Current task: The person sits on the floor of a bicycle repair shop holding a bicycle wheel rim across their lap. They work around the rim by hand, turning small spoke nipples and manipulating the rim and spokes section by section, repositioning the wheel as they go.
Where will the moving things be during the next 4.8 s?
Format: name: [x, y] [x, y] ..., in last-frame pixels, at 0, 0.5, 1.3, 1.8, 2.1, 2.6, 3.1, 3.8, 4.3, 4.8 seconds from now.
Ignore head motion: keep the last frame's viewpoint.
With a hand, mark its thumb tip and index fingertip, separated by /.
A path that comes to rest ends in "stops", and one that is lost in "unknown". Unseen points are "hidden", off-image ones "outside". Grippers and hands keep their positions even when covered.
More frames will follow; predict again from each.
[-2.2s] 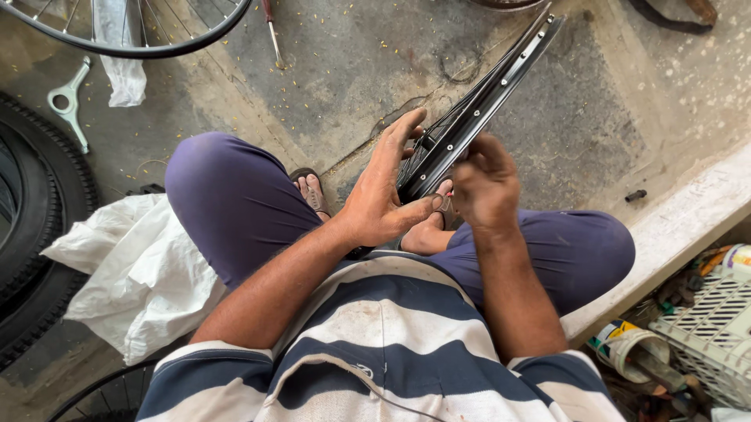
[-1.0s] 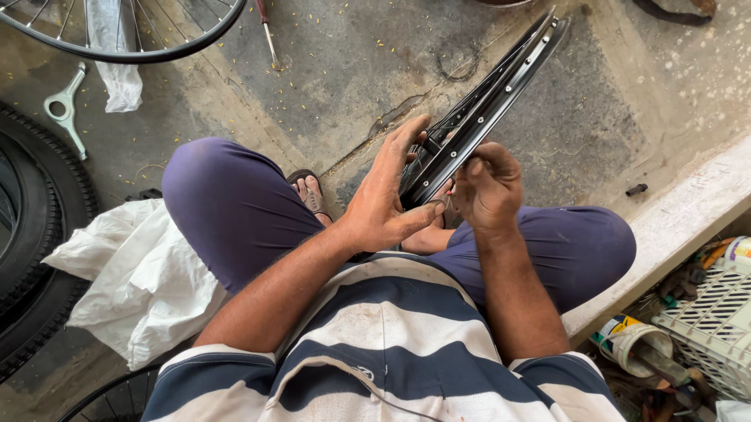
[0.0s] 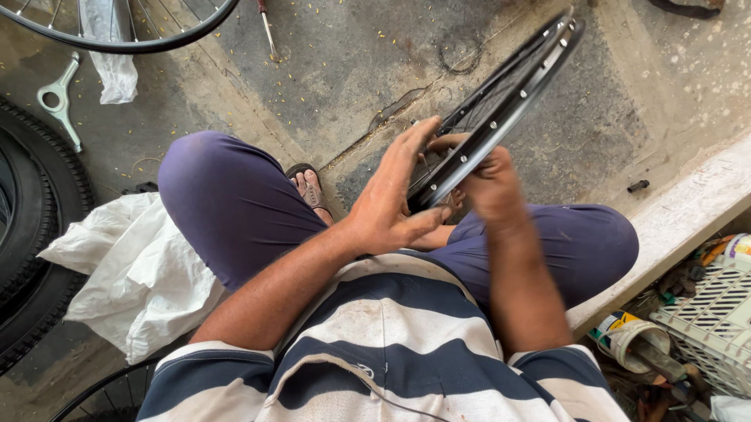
black spoked bicycle wheel: [483, 117] [487, 120] [460, 131] [460, 119] [463, 116] [463, 118] [471, 121] [465, 122] [465, 118] [472, 119]
left hand: [443, 215]/[431, 119] [443, 217]/[434, 120] [482, 172]/[484, 59] [405, 211]/[414, 125] [406, 213]/[410, 125] [411, 214]/[408, 119] [416, 218]/[416, 125] [415, 213]/[415, 122] [419, 210]/[411, 119] [420, 212]/[417, 123]
right hand: [449, 160]/[440, 140] [451, 158]/[474, 144] [458, 163]/[469, 142] [448, 146]/[437, 136] [426, 162]/[439, 139] [420, 160]/[427, 128] [430, 155]/[442, 141] [440, 162]/[454, 144] [439, 153]/[446, 130] [436, 151]/[450, 129]

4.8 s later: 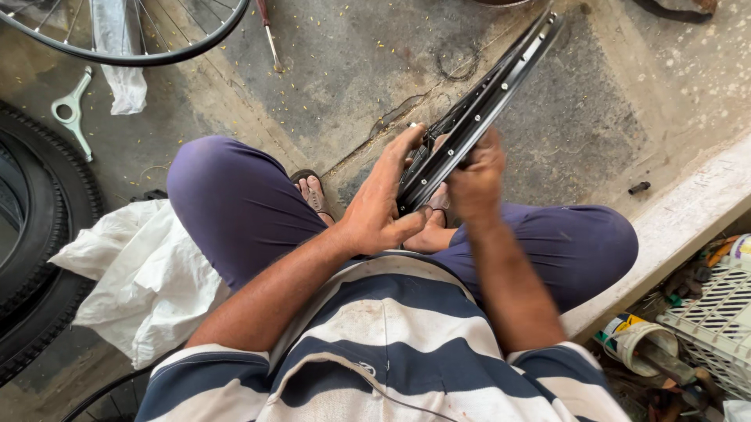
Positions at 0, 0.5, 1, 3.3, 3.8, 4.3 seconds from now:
black spoked bicycle wheel: [469, 122] [470, 120] [475, 122] [438, 121] [440, 126] [439, 130]
right hand: [435, 154]/[448, 133] [435, 150]/[455, 136] [455, 166]/[447, 135] [388, 160]/[395, 144] [393, 160]/[400, 145] [399, 168]/[408, 151]

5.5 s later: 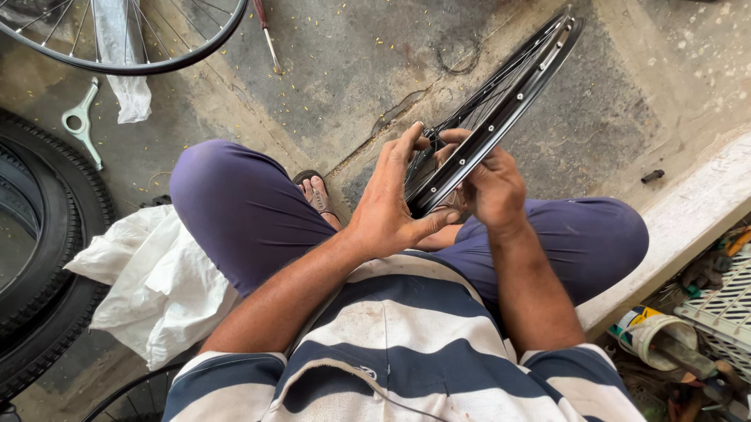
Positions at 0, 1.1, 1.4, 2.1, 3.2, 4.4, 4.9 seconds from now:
black spoked bicycle wheel: [479, 124] [478, 120] [480, 120] [475, 118] [462, 106] [467, 115] [462, 114]
left hand: [453, 217]/[413, 124] [450, 219]/[410, 125] [450, 219]/[411, 124] [447, 217]/[407, 124] [415, 199]/[421, 121] [423, 209]/[410, 123] [421, 206]/[407, 122]
right hand: [467, 161]/[453, 139] [470, 165]/[454, 136] [445, 166]/[459, 142] [456, 164]/[448, 137] [453, 148]/[453, 133] [439, 149]/[443, 128] [451, 155]/[463, 138]

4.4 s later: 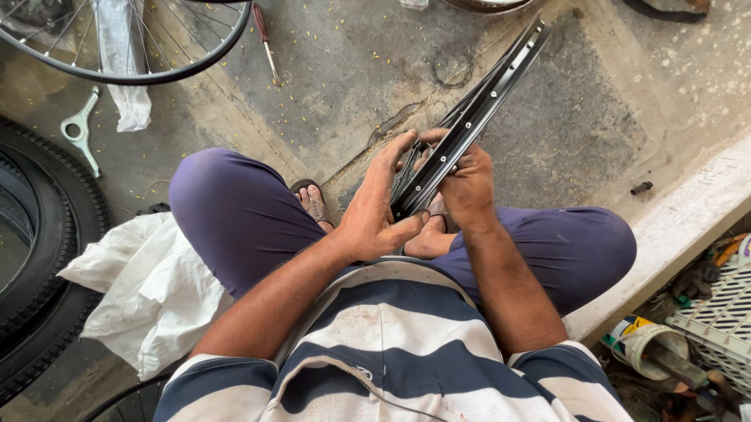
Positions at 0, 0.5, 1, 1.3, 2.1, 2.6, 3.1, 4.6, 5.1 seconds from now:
left hand: [418, 217]/[405, 134] [416, 214]/[403, 133] [419, 216]/[408, 135] [419, 216]/[405, 134] [419, 216]/[404, 135] [422, 218]/[411, 135] [423, 222]/[414, 139] [436, 217]/[426, 132] [424, 204]/[438, 123]
right hand: [433, 160]/[437, 139] [445, 165]/[457, 149] [441, 166]/[452, 150] [440, 174]/[433, 142] [440, 177]/[429, 147] [435, 161]/[455, 148] [457, 180]/[465, 161] [457, 167]/[459, 144] [460, 169]/[466, 157]

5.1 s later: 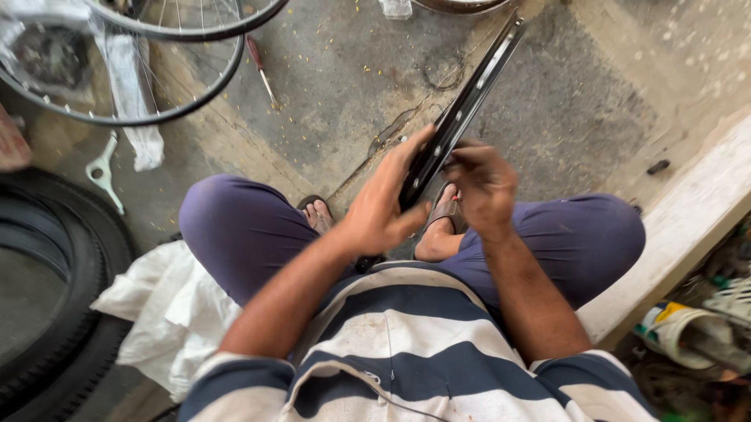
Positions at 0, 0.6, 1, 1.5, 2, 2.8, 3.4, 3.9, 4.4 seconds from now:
left hand: [422, 207]/[425, 127] [413, 218]/[395, 135] [420, 221]/[400, 137] [425, 223]/[400, 138] [426, 223]/[402, 139] [428, 221]/[399, 139] stops
right hand: [457, 168]/[462, 157] [399, 174]/[404, 151] [410, 166]/[415, 146] [426, 179]/[434, 154] [443, 179]/[426, 151] [420, 174]/[413, 152] [439, 178]/[450, 164] [442, 170]/[445, 149] [414, 169]/[411, 143]

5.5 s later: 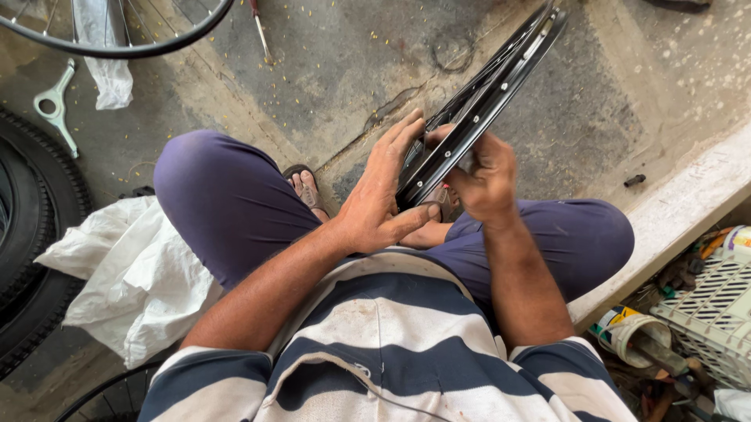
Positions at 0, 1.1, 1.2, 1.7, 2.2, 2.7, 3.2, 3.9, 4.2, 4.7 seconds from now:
black spoked bicycle wheel: [471, 117] [456, 112] [457, 114] [456, 115] [459, 116] [459, 117] [466, 122] [464, 117] stops
left hand: [432, 212]/[416, 118] [414, 198]/[417, 109] [413, 200]/[408, 107] [429, 206]/[395, 102] [434, 208]/[402, 103] [432, 209]/[404, 105] [436, 213]/[409, 107] [433, 210]/[411, 110] stops
right hand: [433, 162]/[442, 132] [462, 134]/[450, 130] [456, 143]/[453, 131] [434, 145]/[447, 130] [434, 150]/[442, 121] [446, 151]/[460, 136] [434, 153]/[444, 123] [461, 154]/[472, 136] [430, 150]/[427, 128] [451, 164]/[464, 133]

